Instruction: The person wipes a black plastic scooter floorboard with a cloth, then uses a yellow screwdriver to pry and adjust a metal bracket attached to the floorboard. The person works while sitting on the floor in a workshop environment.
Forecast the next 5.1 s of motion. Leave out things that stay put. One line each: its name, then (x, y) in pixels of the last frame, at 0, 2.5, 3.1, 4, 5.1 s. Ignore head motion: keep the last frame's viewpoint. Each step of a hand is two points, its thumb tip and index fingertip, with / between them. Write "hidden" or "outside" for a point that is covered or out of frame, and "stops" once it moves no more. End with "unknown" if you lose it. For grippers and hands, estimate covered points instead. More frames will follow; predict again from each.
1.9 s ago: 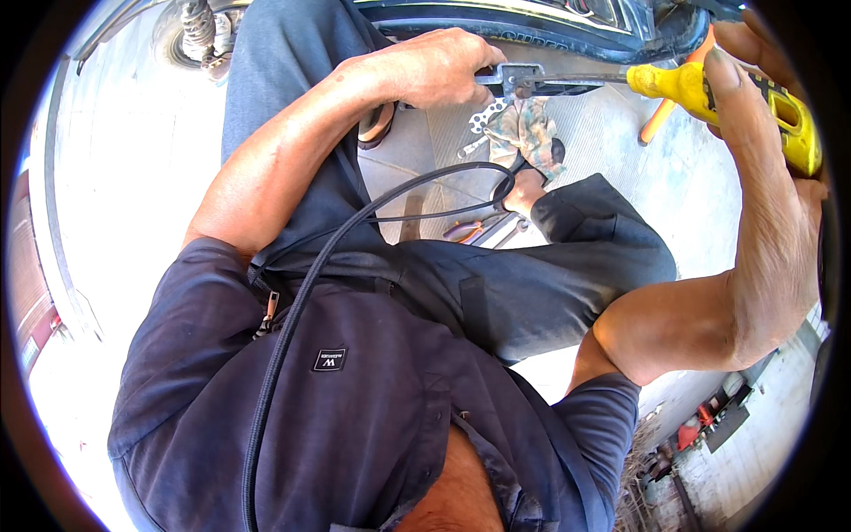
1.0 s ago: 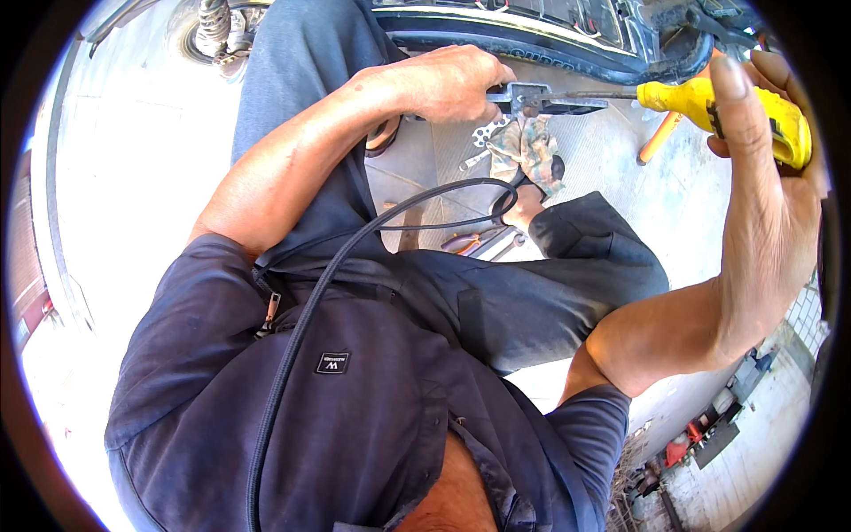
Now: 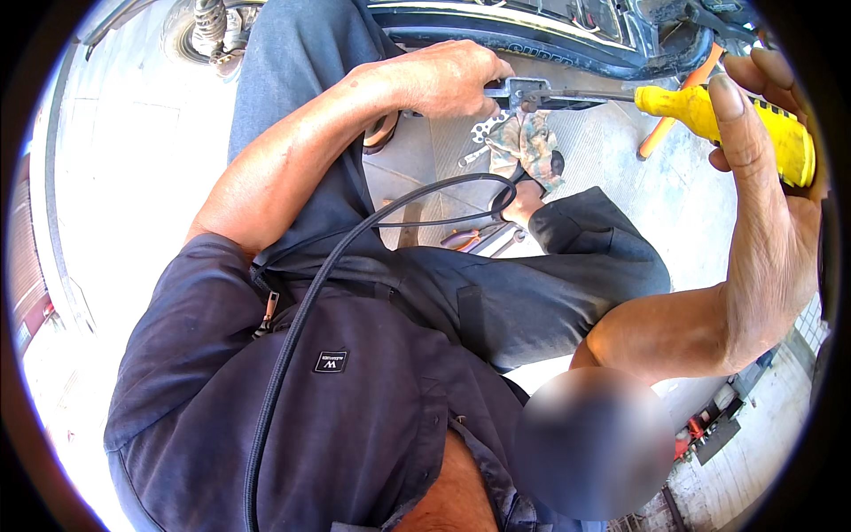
yellow-handled screwdriver: (683, 104) (645, 38) (651, 70) (674, 82) (672, 77)
black plastic floorboard with metal bracket: (539, 98) (487, 66) stops
left hand: (488, 110)/(501, 80) (475, 57)/(483, 38) stops
right hand: (738, 70)/(761, 65) (767, 62)/(770, 74) (715, 75)/(707, 85) (739, 93)/(731, 102) (731, 80)/(723, 91)

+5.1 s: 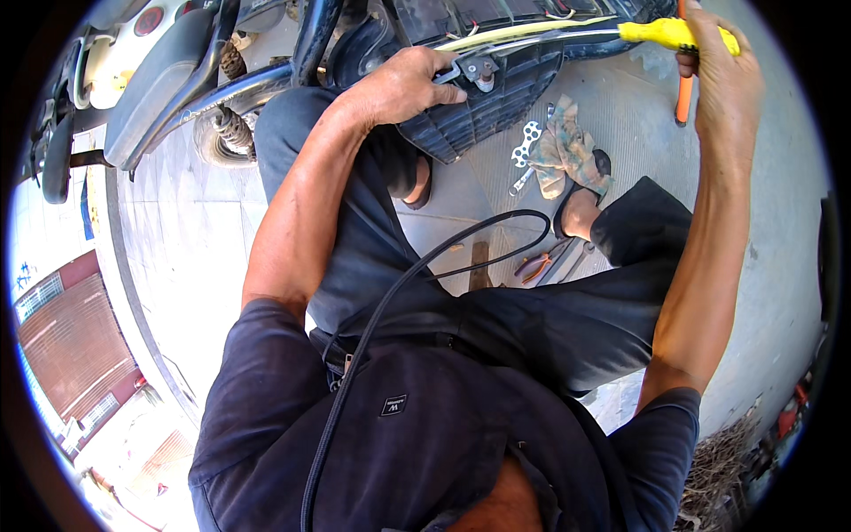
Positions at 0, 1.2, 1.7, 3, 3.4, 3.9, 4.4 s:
yellow-handled screwdriver: (638, 31) (630, 36) (620, 33) (640, 29) (629, 46) (570, 78) (570, 63)
left hand: (459, 97)/(461, 75) (462, 98)/(460, 76) (465, 100)/(463, 76) (446, 111)/(444, 85) (429, 99)/(429, 77) (426, 102)/(430, 75) (424, 107)/(427, 77)
right hand: outside/(692, 15) (683, 12)/(678, 18) (669, 3)/(675, 11) (687, 6)/(690, 16) (680, 18)/(687, 24) (601, 54)/(630, 40) (617, 29)/(637, 27)

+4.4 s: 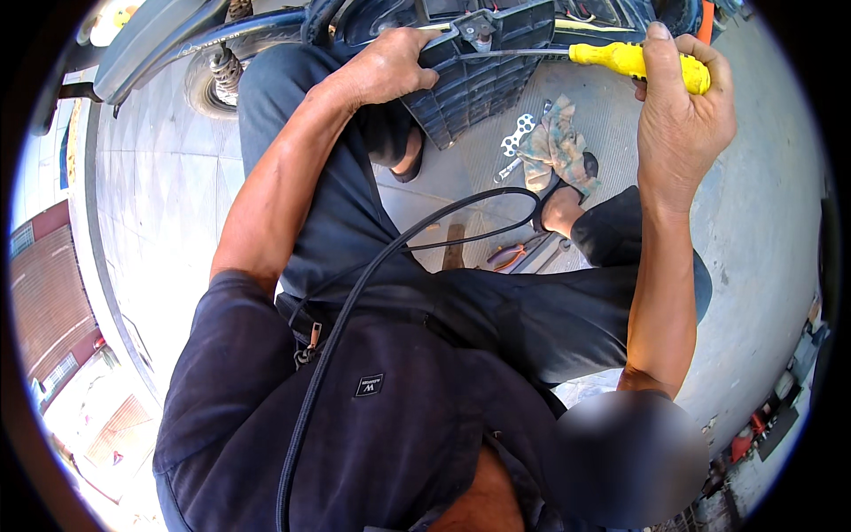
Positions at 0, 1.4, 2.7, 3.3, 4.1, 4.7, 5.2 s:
yellow-handled screwdriver: (596, 55) (599, 60) (663, 76) (696, 74) (702, 75) (709, 76) (691, 90)
black plastic floorboard with metal bracket: (476, 72) (488, 78) (487, 78) (496, 86) (506, 86) (496, 89) (498, 89)
left hand: (431, 76)/(440, 48) (450, 81)/(457, 48) (472, 62)/(464, 27) (490, 83)/(495, 54) (494, 88)/(507, 56) (488, 85)/(491, 52) (490, 90)/(503, 52)
right hand: (649, 34)/(664, 38) (658, 38)/(662, 51) (723, 50)/(723, 63) (757, 65)/(759, 73) (770, 73)/(768, 72) (776, 78)/(776, 80) (749, 63)/(748, 64)

